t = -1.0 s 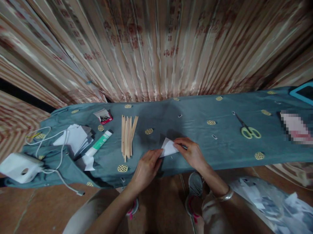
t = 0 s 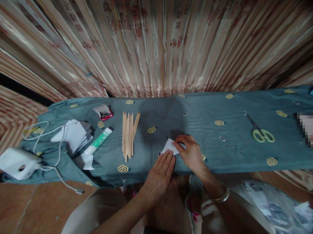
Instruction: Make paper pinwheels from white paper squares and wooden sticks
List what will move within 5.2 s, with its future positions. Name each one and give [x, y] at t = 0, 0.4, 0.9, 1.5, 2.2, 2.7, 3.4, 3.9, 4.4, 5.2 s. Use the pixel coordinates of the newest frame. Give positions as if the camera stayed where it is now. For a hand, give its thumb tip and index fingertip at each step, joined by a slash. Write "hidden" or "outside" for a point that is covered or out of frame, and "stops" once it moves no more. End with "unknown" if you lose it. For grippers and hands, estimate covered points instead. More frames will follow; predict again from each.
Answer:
white paper square: [170, 147] [173, 147] [174, 149] [172, 150] [181, 147] [180, 154] [175, 151] [175, 147] stops
left hand: [172, 176]/[176, 159] [169, 174]/[176, 158] [156, 177]/[164, 163] [161, 167]/[166, 152] [168, 156]/[174, 155] [169, 161]/[171, 159] [165, 157]/[165, 159] [175, 169]/[185, 158] [178, 174]/[183, 157] [179, 173]/[182, 154]
right hand: [175, 142]/[174, 145] [175, 146]/[180, 133] [195, 147]/[196, 135] [179, 148]/[178, 148] [195, 157]/[189, 153] [193, 160]/[183, 154] [186, 151]/[184, 155] [186, 150]/[184, 154] [190, 153]/[188, 156] [189, 150]/[188, 155]

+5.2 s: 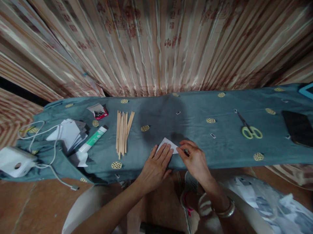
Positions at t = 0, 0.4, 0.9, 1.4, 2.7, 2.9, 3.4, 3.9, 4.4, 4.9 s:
white paper square: [168, 146] [168, 145] [169, 146] [168, 149] [162, 149] [163, 150] [165, 152] [162, 147] [160, 147] [161, 142]
green-handled scissors: [248, 128] [248, 128] [248, 128] [248, 128] [248, 128] [248, 128] [248, 128] [245, 125] [245, 127] [207, 136]
left hand: [170, 169]/[173, 151] [170, 169]/[173, 151] [167, 168]/[170, 151] [150, 170]/[154, 156] [157, 151]/[157, 146] [160, 153]/[158, 146] [162, 152]/[160, 144] [159, 147]/[157, 139] [157, 147]/[155, 139] [158, 144]/[155, 135]
right hand: [179, 147]/[179, 152] [175, 150]/[178, 150] [179, 150]/[180, 147] [188, 150]/[184, 148] [174, 154]/[173, 154] [175, 154]/[173, 154] [180, 156]/[176, 153] [247, 128]/[246, 125] [247, 132]/[245, 130] [207, 139]/[204, 134]

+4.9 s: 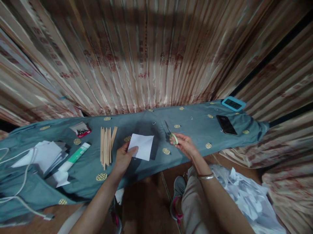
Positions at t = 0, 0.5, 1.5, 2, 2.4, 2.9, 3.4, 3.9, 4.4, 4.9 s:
white paper square: [141, 146] [131, 140] [137, 139] [137, 140] [137, 140] [137, 140] [138, 142] [140, 143] [140, 143] [139, 147]
green-handled scissors: [172, 135] [152, 162] [149, 162] [149, 162] [148, 163] [148, 163] [148, 162] [148, 162] [148, 162] [166, 144]
left hand: [139, 147]/[137, 142] [128, 142]/[126, 137] [134, 142]/[132, 138] [134, 142]/[132, 138] [133, 143]/[132, 139] [133, 143]/[132, 139] [135, 144]/[133, 140] [136, 145]/[134, 140] [135, 145]/[133, 140] [134, 148]/[133, 141]
right hand: [171, 137]/[171, 136] [152, 167]/[145, 163] [149, 165]/[144, 164] [148, 167]/[143, 165] [147, 168]/[144, 166] [145, 169]/[143, 167] [145, 168]/[143, 166] [145, 169]/[145, 167] [144, 170]/[145, 168] [159, 153]/[162, 147]

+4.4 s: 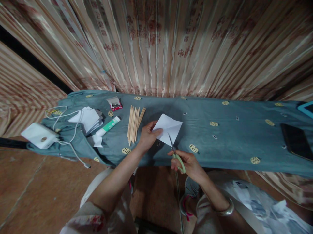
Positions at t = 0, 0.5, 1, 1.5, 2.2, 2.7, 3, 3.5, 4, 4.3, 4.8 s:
white paper square: [168, 130] [166, 133] [176, 136] [173, 132] [163, 126] [165, 126] [164, 126] [164, 126] [166, 128] stops
green-handled scissors: [176, 153] [203, 141] [194, 137] [192, 137] [173, 157] [173, 156] [173, 155] [174, 155] stops
left hand: [163, 131]/[162, 124] [162, 133]/[160, 126] [170, 134]/[172, 128] [175, 139]/[173, 136] [166, 130]/[164, 128] [167, 131]/[165, 128] [168, 131]/[165, 128] [166, 130]/[165, 128] [168, 134]/[167, 130] stops
right hand: [169, 159]/[168, 156] [190, 148]/[192, 141] [182, 142]/[188, 137] [179, 140]/[184, 136] [167, 162]/[166, 160] [167, 160]/[166, 160] [166, 160]/[167, 160] stops

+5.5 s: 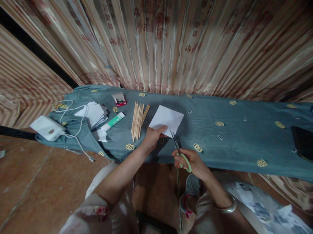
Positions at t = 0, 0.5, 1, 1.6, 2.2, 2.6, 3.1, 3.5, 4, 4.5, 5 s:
white paper square: [166, 121] [178, 135] [186, 138] [190, 131] [168, 119] [170, 121] [171, 121] [170, 121] [172, 122] stops
green-handled scissors: [179, 153] [207, 133] [208, 130] [216, 130] [180, 151] [179, 151] stops
left hand: [169, 127]/[167, 124] [176, 139]/[175, 137] [179, 142]/[176, 146] [184, 139]/[184, 137] [167, 120]/[166, 121] [168, 122]/[168, 123] [168, 123]/[168, 123] [168, 123]/[168, 123] [169, 123]/[169, 124] stops
right hand: [173, 158]/[173, 159] [197, 135]/[195, 131] [195, 133]/[199, 129] [201, 129]/[206, 128] [176, 153]/[170, 153] [174, 153]/[169, 153] [173, 153]/[169, 153] [172, 154]/[170, 154] stops

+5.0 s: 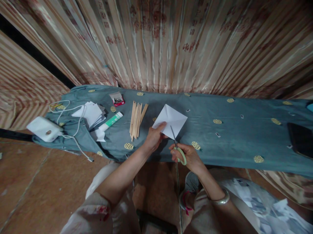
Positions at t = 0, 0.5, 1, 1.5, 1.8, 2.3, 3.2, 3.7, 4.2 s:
white paper square: [170, 122] [170, 122] [169, 121] [165, 120] [174, 134] [180, 131] [168, 120] stops
green-handled scissors: [177, 147] [177, 147] [176, 148] [192, 140] [202, 133] [200, 133] [179, 148] stops
left hand: [168, 123]/[167, 124] [167, 123]/[167, 124] [167, 122]/[166, 123] [163, 121]/[162, 119] [172, 133]/[171, 132] [176, 132]/[180, 132] [172, 128]/[170, 126] stops
right hand: [169, 151]/[169, 152] [169, 151]/[169, 152] [169, 151]/[168, 152] [185, 143]/[183, 143] [191, 136]/[190, 133] [189, 135]/[191, 132] [172, 153]/[171, 154] stops

